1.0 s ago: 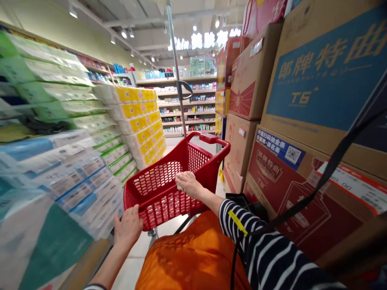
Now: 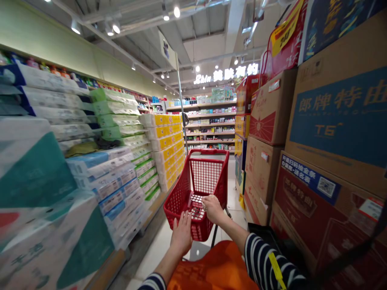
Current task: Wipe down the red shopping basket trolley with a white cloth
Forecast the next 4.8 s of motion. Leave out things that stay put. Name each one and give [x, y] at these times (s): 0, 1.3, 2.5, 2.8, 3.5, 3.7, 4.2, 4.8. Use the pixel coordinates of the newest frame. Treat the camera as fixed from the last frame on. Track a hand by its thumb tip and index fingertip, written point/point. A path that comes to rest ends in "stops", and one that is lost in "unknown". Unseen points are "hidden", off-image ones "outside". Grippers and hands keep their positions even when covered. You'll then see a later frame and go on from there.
white cloth: [204, 204] [196, 217] [187, 220] [202, 216] [195, 219] [182, 217] [178, 211] [196, 207]
left hand: [187, 234]/[190, 213] [178, 233]/[175, 213] [179, 231]/[178, 212] [181, 227]/[179, 210] [191, 223]/[193, 213] [181, 221]/[182, 211] [182, 221]/[183, 213] [194, 205]/[194, 197]
right hand: [204, 206]/[201, 205] [199, 220]/[195, 210] [188, 223]/[185, 214] [203, 221]/[200, 211] [211, 229]/[209, 209] [209, 229]/[207, 211] [211, 230]/[206, 212] [198, 216]/[195, 202]

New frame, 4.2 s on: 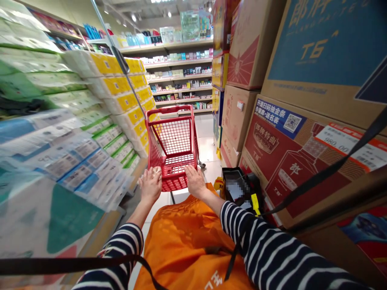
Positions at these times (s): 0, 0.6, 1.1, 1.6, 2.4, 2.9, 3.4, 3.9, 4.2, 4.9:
white cloth: [156, 172] [172, 165] [178, 174] [175, 181] [173, 175] [170, 175] [163, 176] [156, 177] [175, 173] [165, 174]
left hand: [162, 180]/[162, 173] [170, 164]/[170, 157] [176, 180]/[176, 163] [167, 181]/[174, 176] [178, 182]/[181, 170] [177, 180]/[178, 171] [171, 181]/[172, 173] [163, 183]/[164, 175] [183, 181]/[186, 172] [168, 183]/[172, 174]
right hand: [190, 181]/[184, 167] [175, 173]/[171, 161] [174, 166]/[174, 170] [174, 163]/[172, 162] [188, 169]/[183, 167] [190, 170]/[184, 162] [193, 168]/[188, 161] [188, 174]/[184, 165] [188, 175]/[184, 166] [185, 179]/[179, 168]

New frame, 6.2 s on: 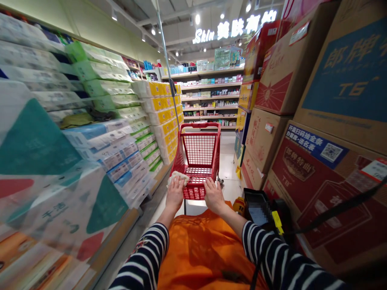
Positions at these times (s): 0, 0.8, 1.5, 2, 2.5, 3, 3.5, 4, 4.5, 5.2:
white cloth: [178, 179] [191, 179] [198, 177] [183, 180] [173, 177] [182, 185] [193, 188] [200, 191] [207, 179] [207, 183]
left hand: [180, 188]/[183, 180] [195, 190]/[198, 180] [199, 189]/[205, 179] [182, 183]/[181, 175] [165, 198]/[165, 193] [180, 207]/[178, 198] [183, 206]/[184, 191] [182, 191]/[183, 178] [182, 190]/[184, 178] [197, 199]/[200, 182]
right hand: [207, 194]/[203, 182] [208, 192]/[205, 179] [211, 191]/[207, 179] [191, 191]/[188, 178] [175, 184]/[169, 180] [184, 194]/[178, 189] [197, 197]/[190, 194] [202, 195]/[197, 192] [205, 186]/[203, 177] [207, 184]/[204, 178]

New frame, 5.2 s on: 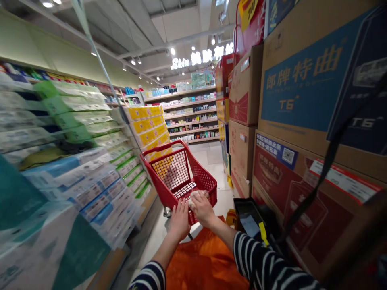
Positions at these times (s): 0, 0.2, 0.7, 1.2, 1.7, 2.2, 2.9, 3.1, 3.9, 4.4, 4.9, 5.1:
red shopping basket trolley: [180, 181] [178, 180] [169, 181] [163, 186] [163, 190] [170, 192] [166, 188] [165, 187] [171, 190] stops
white cloth: [194, 201] [203, 193] [203, 195] [208, 192] [207, 186] [204, 187] [198, 185] [201, 184] [190, 190] [141, 189] [165, 192] [184, 193]
left hand: [186, 221]/[187, 202] [183, 215]/[186, 198] [179, 209]/[181, 193] [176, 207]/[179, 192] [174, 205]/[176, 190] [175, 207]/[178, 192] [195, 196]/[199, 182] [201, 189]/[202, 179] [193, 193]/[191, 186] [140, 189]/[145, 184] [164, 192]/[168, 187] [182, 194]/[185, 187]
right hand: [193, 203]/[190, 196] [201, 198]/[199, 190] [201, 198]/[199, 196] [206, 193]/[205, 192] [205, 194]/[203, 185] [203, 194]/[202, 184] [198, 190]/[198, 180] [202, 192]/[201, 179] [199, 202]/[195, 190] [204, 204]/[197, 192] [204, 203]/[200, 190] [199, 203]/[195, 190]

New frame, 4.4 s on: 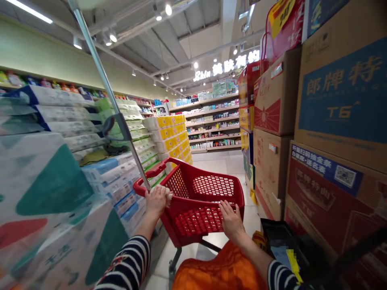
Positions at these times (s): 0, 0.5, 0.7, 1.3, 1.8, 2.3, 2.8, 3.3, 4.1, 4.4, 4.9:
white cloth: [164, 194] [186, 200] [205, 204] [215, 201] [204, 202] [201, 205] [219, 206] [237, 206] [228, 204] [221, 203] [210, 203]
left hand: [164, 194]/[168, 190] [185, 200]/[189, 196] [203, 205]/[206, 198] [220, 210]/[221, 199] [204, 205]/[204, 196] [191, 210]/[190, 196] [193, 211]/[189, 198] [195, 213]/[192, 198] [198, 214]/[194, 198] [199, 215]/[195, 198] [202, 215]/[198, 198]
right hand: [226, 220]/[218, 204] [226, 219]/[221, 203] [220, 218]/[217, 202] [228, 216]/[223, 199] [225, 215]/[220, 200] [203, 211]/[201, 201] [221, 211]/[219, 202] [243, 214]/[238, 208] [231, 214]/[227, 203] [226, 214]/[221, 204] [214, 216]/[210, 203]

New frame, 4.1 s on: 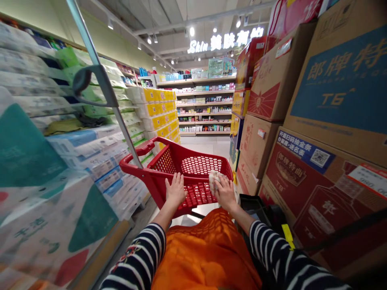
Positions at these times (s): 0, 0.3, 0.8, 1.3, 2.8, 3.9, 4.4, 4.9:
white cloth: [214, 181] [208, 180] [198, 180] [205, 179] [169, 176] [183, 177] [181, 179] [191, 179]
left hand: [186, 189]/[183, 175] [187, 190]/[184, 175] [190, 190]/[187, 176] [191, 187]/[188, 174] [165, 174]/[168, 172] [186, 181]/[184, 173] [182, 178]/[182, 173] [191, 181]/[191, 173]
right hand: [217, 189]/[214, 181] [212, 189]/[208, 181] [201, 191]/[198, 180] [208, 188]/[205, 178] [220, 191]/[213, 180] [221, 192]/[214, 180] [221, 190]/[217, 177] [214, 188]/[210, 176]

